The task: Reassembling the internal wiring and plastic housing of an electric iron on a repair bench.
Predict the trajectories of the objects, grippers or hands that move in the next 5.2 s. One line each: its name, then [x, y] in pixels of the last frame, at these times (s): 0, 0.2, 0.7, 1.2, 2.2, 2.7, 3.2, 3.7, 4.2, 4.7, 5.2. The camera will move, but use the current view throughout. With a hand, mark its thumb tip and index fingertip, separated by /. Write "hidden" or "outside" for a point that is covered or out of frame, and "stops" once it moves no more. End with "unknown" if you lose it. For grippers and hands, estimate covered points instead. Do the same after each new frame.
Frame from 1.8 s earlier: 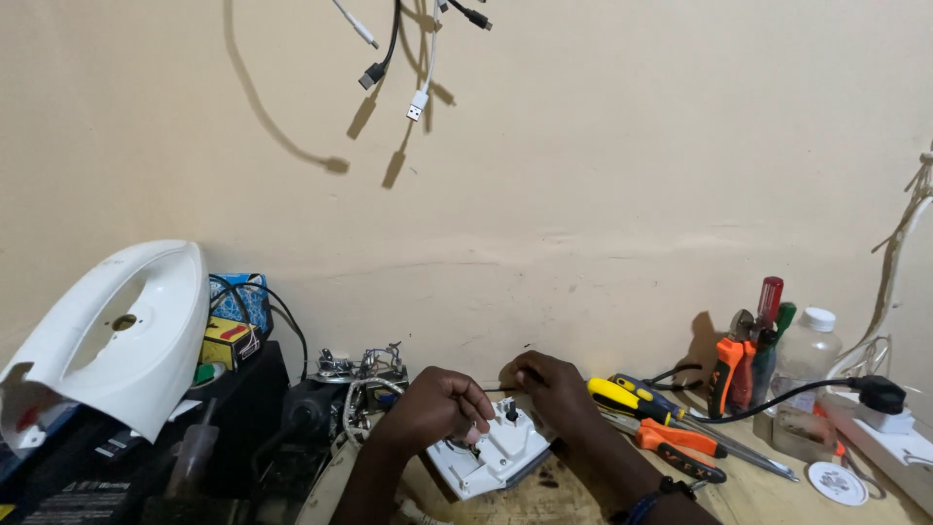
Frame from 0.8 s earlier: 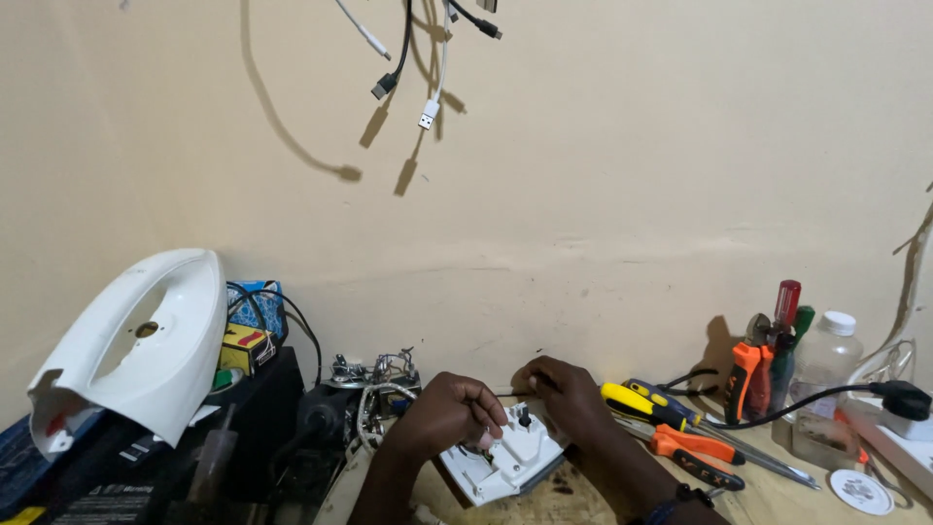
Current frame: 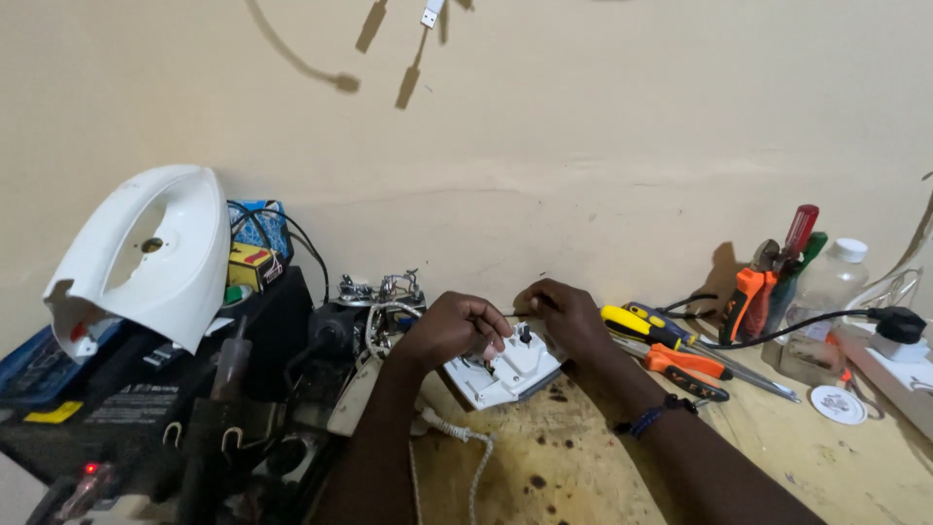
thin dark wire: [513, 315] [514, 316] [518, 316] [519, 318] [506, 315] [487, 322] [487, 322] [487, 322] [491, 323] [493, 315] [513, 312]
left hand: [496, 360]/[508, 339] [502, 354]/[511, 335] [507, 351]/[515, 334] [512, 323]/[515, 316] [488, 278]/[497, 288] [485, 278]/[496, 291] [488, 281]/[498, 297] [490, 283]/[497, 297] [492, 288]/[501, 297] [487, 282]/[499, 295] [509, 324]/[516, 330]
right hand: [534, 299]/[524, 297] [535, 300]/[525, 297] [536, 301]/[525, 297] [530, 303]/[522, 298] [527, 296]/[518, 292] [495, 335]/[488, 329] [490, 340]/[488, 341] [491, 335]/[491, 340] [494, 333]/[494, 339] [505, 308]/[492, 305] [525, 290]/[520, 292]

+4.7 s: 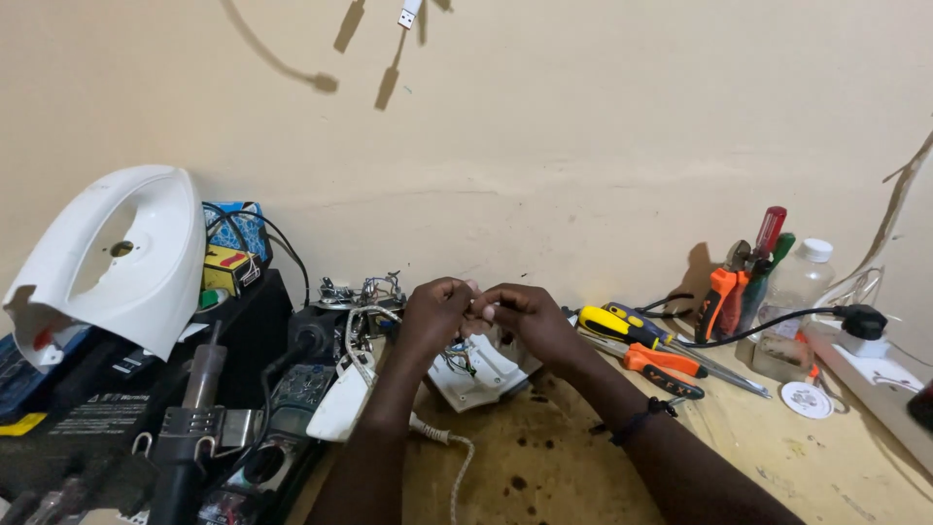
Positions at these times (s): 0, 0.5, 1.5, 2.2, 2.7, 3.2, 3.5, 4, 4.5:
thin dark wire: [474, 316] [494, 314] [477, 317] [479, 317] [486, 315] [485, 323] [496, 316] [499, 316] [482, 322]
left hand: [468, 284]/[480, 297] [489, 326]/[496, 332] [481, 371]/[481, 345] [486, 364]/[486, 352] [490, 369]/[492, 357] [486, 365]/[488, 334] stops
right hand: [485, 309]/[473, 307] [506, 292]/[501, 294] [486, 318]/[483, 313] [486, 329]/[484, 328] [501, 340]/[498, 337] [498, 332]/[490, 329] [514, 292]/[501, 298] [520, 301]/[507, 287] [492, 332]/[486, 318]

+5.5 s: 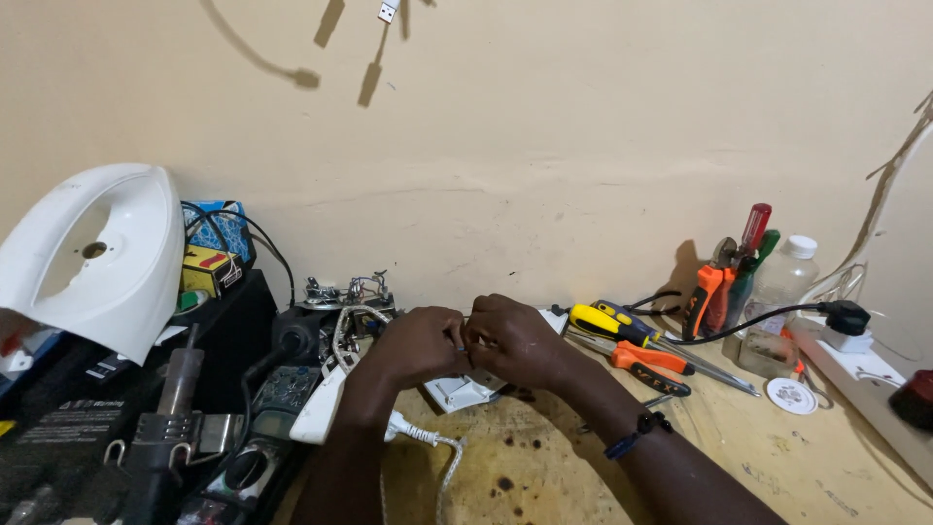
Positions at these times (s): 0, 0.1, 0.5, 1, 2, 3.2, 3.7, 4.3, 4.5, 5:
right hand: [468, 349]/[478, 350] [468, 350]/[477, 348] [464, 345]/[477, 346] [475, 332]/[484, 336] [479, 322]/[472, 325] [492, 302]/[490, 293] [481, 327]/[477, 318] stops

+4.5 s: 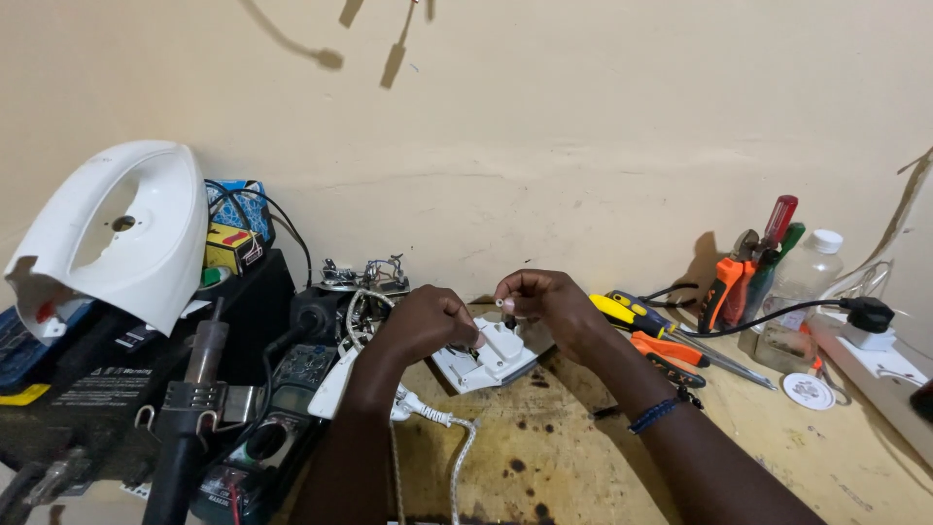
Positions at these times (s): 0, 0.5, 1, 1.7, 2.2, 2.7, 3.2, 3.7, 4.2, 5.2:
orange and black long-nose pliers: [641, 343] [641, 343] [641, 343] [641, 343] [641, 343] [641, 343] [641, 343] [641, 343] [641, 343] [589, 311]
thin dark wire: [481, 303] [480, 304] [477, 304] [473, 305] [471, 305] [472, 303] [472, 304] [471, 305] [473, 305] [466, 321]
right hand: [501, 311]/[494, 301] [501, 312]/[494, 304] [493, 319]/[498, 316] [489, 323]/[489, 322] [487, 322]/[484, 323] [488, 322]/[485, 323] [486, 324]/[480, 325] [485, 325]/[481, 331] [497, 315]/[490, 313] [583, 332]/[591, 315]

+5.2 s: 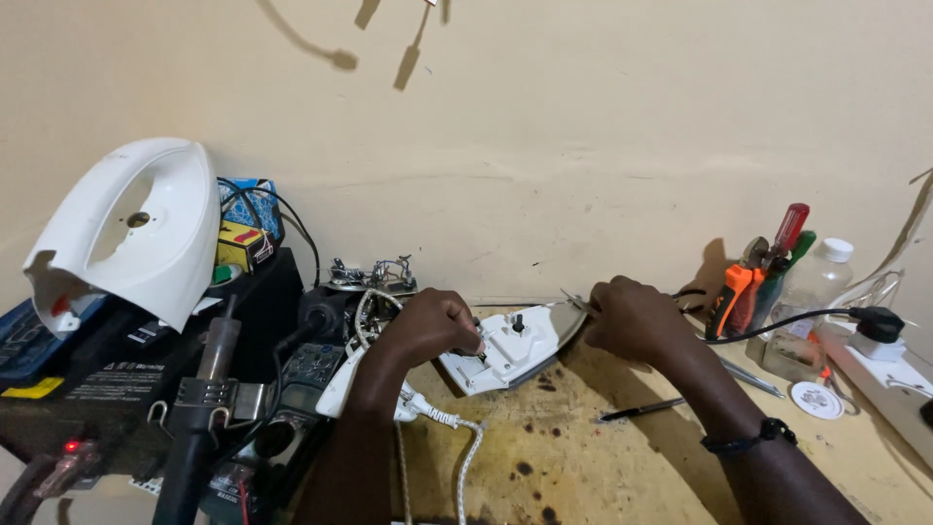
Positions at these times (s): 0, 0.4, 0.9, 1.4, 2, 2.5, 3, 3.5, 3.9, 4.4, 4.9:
orange and black long-nose pliers: [601, 315] [586, 335] [560, 333] [549, 355] [533, 356] [533, 355] [526, 355] [528, 353] [549, 343] [537, 364] [525, 363]
right hand: [593, 335]/[600, 318] [588, 357]/[583, 324] [564, 346]/[550, 316] [553, 374]/[536, 335] [545, 376]/[527, 340] [549, 376]/[533, 344] [540, 380]/[526, 348] [536, 385]/[528, 344] [558, 361]/[545, 324] [548, 380]/[541, 361] [533, 382]/[537, 360]

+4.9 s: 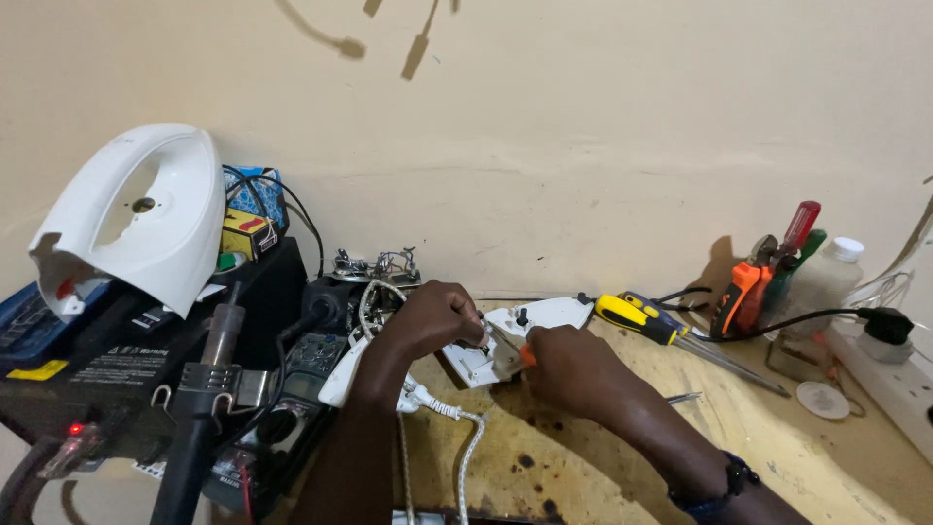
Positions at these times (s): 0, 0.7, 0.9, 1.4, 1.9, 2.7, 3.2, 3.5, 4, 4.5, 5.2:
right hand: [536, 375]/[540, 354] [514, 386]/[543, 367] [512, 389]/[546, 375] [521, 388]/[543, 367] [527, 369]/[539, 366] [543, 361]/[547, 342] [539, 365]/[542, 346] [537, 369]/[540, 348] [535, 366]/[544, 348] [517, 383]/[538, 367] [523, 374]/[538, 372]

